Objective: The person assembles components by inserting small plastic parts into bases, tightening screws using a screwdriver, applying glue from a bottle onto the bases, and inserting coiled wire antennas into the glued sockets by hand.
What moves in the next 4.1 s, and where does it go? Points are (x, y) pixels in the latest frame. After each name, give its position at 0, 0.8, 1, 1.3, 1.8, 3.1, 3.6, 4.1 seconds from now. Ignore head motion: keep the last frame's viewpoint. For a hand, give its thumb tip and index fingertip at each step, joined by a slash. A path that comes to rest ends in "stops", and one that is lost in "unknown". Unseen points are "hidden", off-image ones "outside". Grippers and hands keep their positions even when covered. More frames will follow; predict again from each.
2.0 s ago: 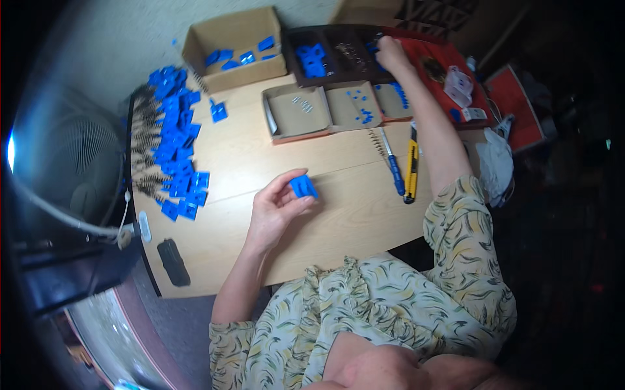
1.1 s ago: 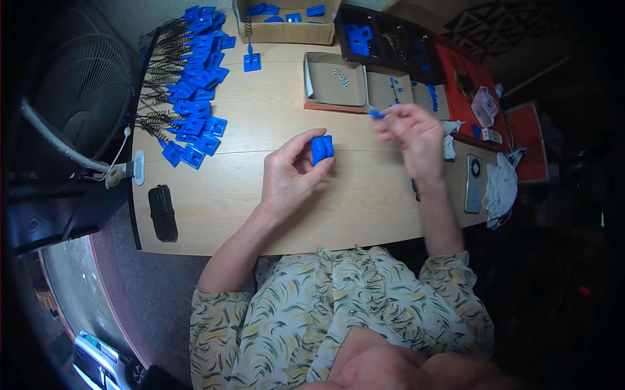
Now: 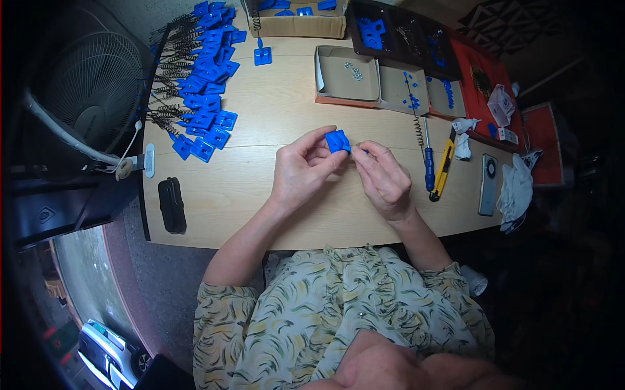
blue square plastic base: (338, 141) (338, 141) (340, 141) (341, 144) (333, 147) (320, 136) (337, 150) (346, 153)
small blue plastic socket piece: (354, 146) (349, 153) (348, 157) (348, 159) (334, 162) (317, 153) (335, 168) (344, 171)
left hand: (341, 154)/(334, 129) (339, 155)/(334, 127) (338, 153)/(336, 129) (339, 157)/(338, 133) (332, 152)/(331, 131) (313, 140)/(320, 118) (334, 157)/(334, 123) (343, 163)/(346, 128)
right hand: (361, 160)/(358, 148) (353, 163)/(355, 151) (350, 168)/(352, 158) (350, 170)/(352, 163) (394, 127)/(392, 120) (414, 27)/(411, 22) (366, 157)/(355, 147) (365, 163)/(357, 156)

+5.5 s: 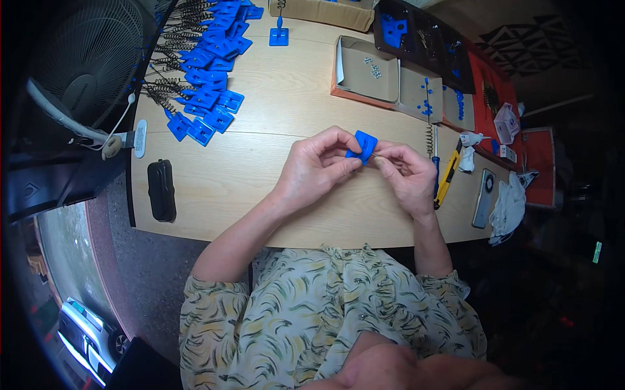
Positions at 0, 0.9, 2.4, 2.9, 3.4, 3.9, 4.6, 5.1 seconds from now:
left hand: (357, 164)/(359, 146) (354, 158)/(350, 139) (351, 155)/(348, 148) (351, 158)/(346, 149) (354, 161)/(346, 146) (352, 161)/(347, 155) (351, 159)/(350, 152) (351, 158)/(352, 151)

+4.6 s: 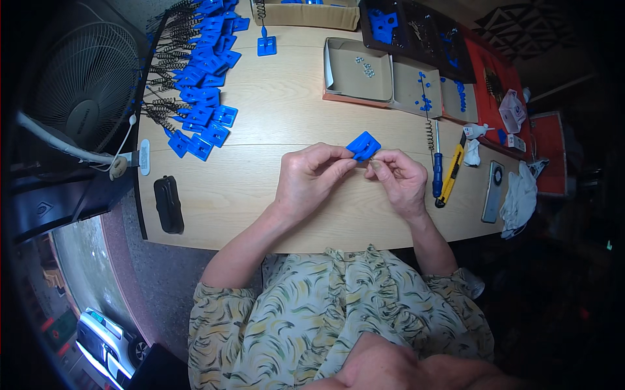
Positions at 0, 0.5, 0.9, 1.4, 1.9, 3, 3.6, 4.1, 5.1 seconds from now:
blue square plastic base: (364, 146) (365, 149) (367, 150) (365, 146) (363, 144) (352, 150) (354, 148) (356, 146) (359, 146)
left hand: (349, 163)/(348, 155) (348, 162)/(348, 155) (350, 163)/(349, 150) (347, 161)/(352, 140) (347, 162)/(349, 143) (343, 162)/(341, 152) (344, 158)/(341, 148) (345, 156)/(341, 150) (351, 158)/(347, 153)
right hand: (375, 165)/(372, 161) (374, 165)/(370, 158) (375, 163)/(366, 157) (374, 165)/(371, 159) (374, 160)/(368, 156) (361, 165)/(358, 155) (363, 163)/(368, 161) (368, 160)/(371, 157) (371, 160)/(374, 159)

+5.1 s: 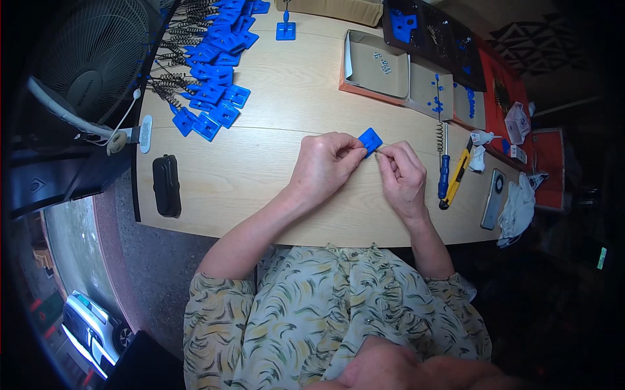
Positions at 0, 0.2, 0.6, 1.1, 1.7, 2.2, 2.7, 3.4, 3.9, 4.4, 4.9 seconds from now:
blue square plastic base: (370, 140) (370, 140) (371, 139) (371, 137) (373, 136) (384, 135) (390, 145) (386, 155) (383, 152) (380, 147) (377, 145)
left hand: (361, 152)/(357, 147) (362, 152)/(359, 145) (362, 151)/(359, 144) (362, 148)/(360, 142) (363, 147)/(360, 140) (366, 150)/(364, 142) (370, 155)/(369, 147) (382, 164)/(383, 142) (381, 167)/(383, 148) (378, 161)/(378, 145) (370, 157)/(364, 142)
right hand: (381, 156)/(384, 155) (380, 156)/(384, 155) (379, 156)/(384, 156) (382, 153)/(384, 148) (382, 153)/(385, 149) (389, 153)/(390, 150) (395, 161)/(389, 157) (392, 169)/(385, 165) (393, 164)/(387, 155) (397, 160)/(386, 144) (389, 154)/(377, 147)

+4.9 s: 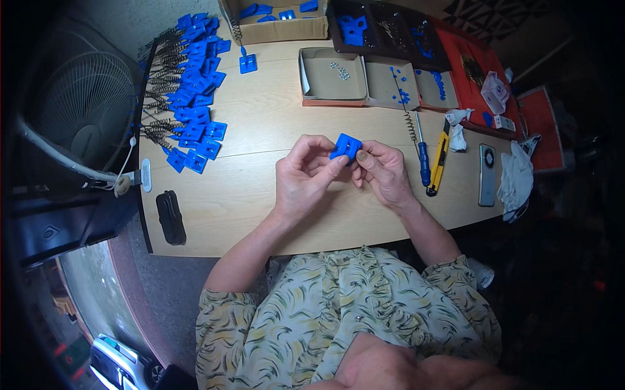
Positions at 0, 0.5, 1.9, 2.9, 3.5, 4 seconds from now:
blue square plastic base: (347, 148) (348, 147) (375, 139) (368, 143) (369, 142) (362, 141)
small blue plastic socket piece: hidden hidden (372, 158) (361, 161) (363, 159) (353, 157)
left hand: (341, 161)/(332, 148) (337, 157)/(331, 143) (353, 141)/(354, 137) (353, 149)/(355, 137) (355, 153)/(357, 139) (350, 145)/(352, 137)
right hand: (361, 154)/(349, 151) (363, 148)/(350, 150) (393, 142)/(382, 139) (383, 144)/(375, 145) (384, 144)/(376, 145) (374, 146)/(367, 148)

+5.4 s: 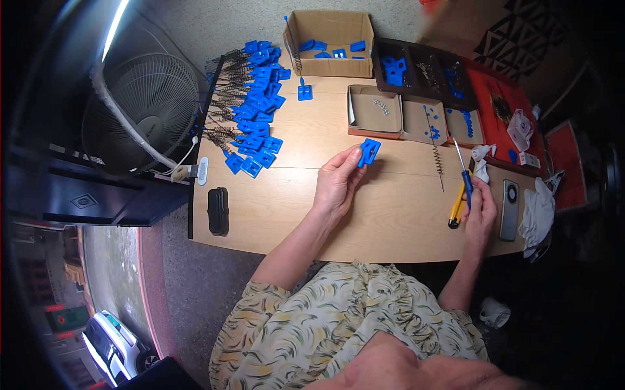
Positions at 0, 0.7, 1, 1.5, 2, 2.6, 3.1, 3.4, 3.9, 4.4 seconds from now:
blue-handled screwdriver: (467, 179) (419, 194) (420, 193) (424, 185) (422, 182) stops
right hand: (470, 191)/(471, 178) (418, 204)/(423, 195) (419, 202)/(425, 193) (430, 199)/(436, 191) (429, 197)/(439, 180) (429, 195)/(436, 181) (425, 192)/(430, 181) (426, 193)/(432, 181) (431, 193)/(434, 179) (437, 189)/(435, 176)

